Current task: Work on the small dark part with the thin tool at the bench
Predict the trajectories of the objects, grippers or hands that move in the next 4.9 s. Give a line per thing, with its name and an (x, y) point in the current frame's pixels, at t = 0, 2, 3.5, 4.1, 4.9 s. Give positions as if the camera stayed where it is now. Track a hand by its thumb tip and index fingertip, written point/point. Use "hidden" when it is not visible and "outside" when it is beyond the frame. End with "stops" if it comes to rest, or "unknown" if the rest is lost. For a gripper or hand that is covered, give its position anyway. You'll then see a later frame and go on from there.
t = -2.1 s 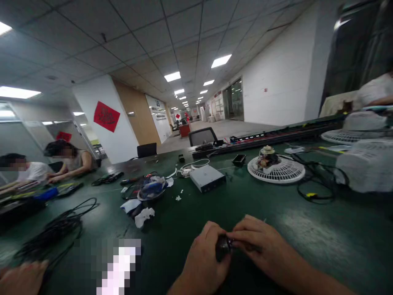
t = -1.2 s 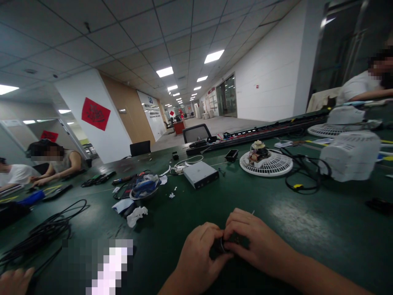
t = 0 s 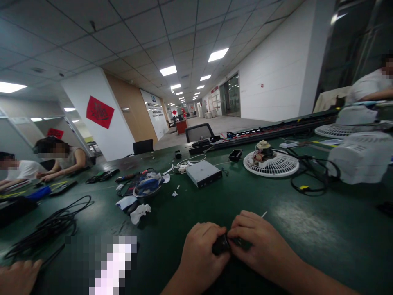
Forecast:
small dark plastic part: (222, 243) hidden (206, 199) (214, 200) (220, 203)
left hand: (223, 248)/(228, 237) (205, 213)/(209, 203) (206, 201)/(206, 194) (217, 202)/(218, 193) (222, 207)/(227, 197)
right hand: (233, 239)/(230, 244) (224, 190)/(213, 182) (214, 201)/(214, 203) (223, 202)/(219, 199) (229, 198)/(223, 198)

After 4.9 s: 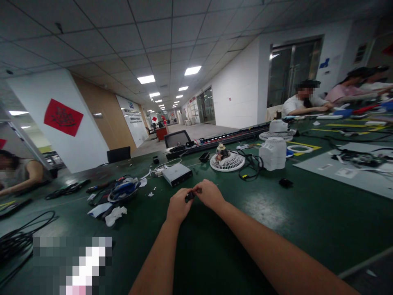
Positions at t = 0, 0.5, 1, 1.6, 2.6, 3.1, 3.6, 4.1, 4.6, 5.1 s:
small dark plastic part: (189, 197) (192, 198) (186, 192) (182, 194) (184, 195) (185, 196) (185, 197) (185, 197) (186, 196) (188, 197)
left hand: (191, 199)/(195, 191) (192, 202)/(199, 195) (186, 196)/(189, 185) (183, 196)/(183, 189) (186, 198)/(187, 190) (187, 198)/(188, 190) (186, 198)/(189, 191) (187, 199)/(189, 191) stops
right hand: (196, 191)/(192, 192) (197, 194)/(198, 194) (197, 186)/(196, 181) (202, 175)/(202, 176) (193, 183)/(193, 187) (194, 182)/(195, 187) (192, 184)/(194, 188) (192, 186)/(194, 190) stops

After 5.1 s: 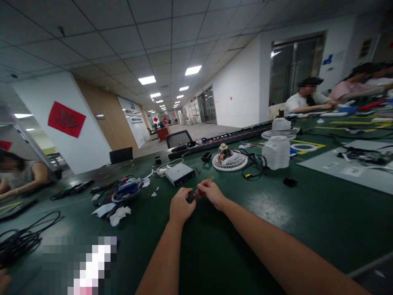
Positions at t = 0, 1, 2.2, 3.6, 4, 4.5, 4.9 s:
thin screwdriver with tan handle: (204, 185) (205, 184) (204, 186) (204, 184) (207, 182) (202, 189) (199, 195)
left hand: (192, 198)/(194, 190) (193, 199)/(195, 191) (193, 199)/(196, 191) (195, 200)/(198, 188) (191, 198)/(196, 184) (189, 198)/(195, 183) (188, 198)/(189, 184)
right hand: (196, 185)/(200, 188) (196, 185)/(200, 188) (196, 185)/(199, 190) (196, 186)/(199, 190) (200, 182)/(201, 187) (199, 187)/(200, 190) (196, 203)/(196, 198)

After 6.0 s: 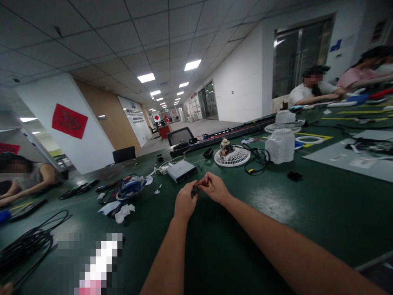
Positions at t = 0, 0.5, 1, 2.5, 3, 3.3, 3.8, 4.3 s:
left hand: (196, 193)/(198, 181) (198, 196)/(200, 182) (199, 198)/(203, 185) (189, 191)/(186, 179) (191, 193)/(191, 180) (192, 194)/(192, 181) (192, 193)/(192, 180) (195, 193)/(196, 181)
right hand: (199, 187)/(206, 183) (201, 188)/(205, 185) (203, 191)/(206, 186) (202, 179)/(201, 182) (200, 179)/(205, 183) (197, 184)/(204, 184) (199, 179)/(199, 183) (197, 182)/(201, 186)

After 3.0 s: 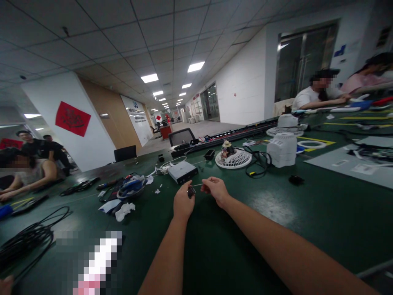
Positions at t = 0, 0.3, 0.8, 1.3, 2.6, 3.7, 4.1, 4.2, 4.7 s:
small dark plastic part: (191, 192) (191, 192) (192, 192) (194, 191) (199, 191) stops
thin screwdriver with tan handle: (204, 184) (207, 184) (207, 183) (210, 180) stops
left hand: (192, 194)/(192, 181) (193, 194)/(192, 181) (192, 194)/(193, 181) (195, 194)/(197, 181) stops
right hand: (201, 180)/(206, 184) (198, 184)/(205, 185) (200, 180)/(200, 184) (198, 182)/(201, 186) (197, 185)/(203, 188) (199, 182)/(199, 185) (198, 185)/(198, 187) (199, 183)/(198, 185) (200, 181)/(201, 185)

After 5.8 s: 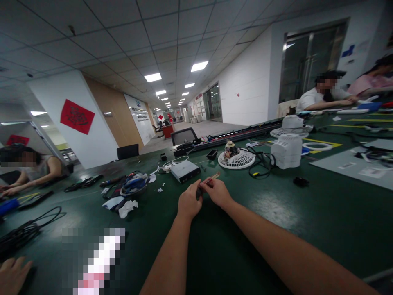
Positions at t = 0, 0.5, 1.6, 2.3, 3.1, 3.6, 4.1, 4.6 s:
small dark plastic part: (199, 193) (199, 192) (199, 192) (197, 192) (199, 192) (198, 192) (191, 190) (190, 191)
thin screwdriver with tan handle: (210, 180) (211, 179) (209, 179) (209, 184) (210, 178) (209, 181) (207, 189) (210, 191)
left hand: (200, 194)/(200, 180) (200, 194)/(200, 179) (199, 194)/(199, 179) (198, 194)/(198, 179) (199, 194)/(200, 180) (198, 196)/(199, 180) (192, 191)/(189, 179) (191, 191)/(188, 179)
right hand: (201, 184)/(201, 187) (201, 184)/(201, 187) (199, 186)/(198, 188) (199, 188)/(196, 188) (201, 184)/(200, 186) (199, 188)/(198, 190) (201, 187)/(203, 194) (208, 208)/(212, 196)

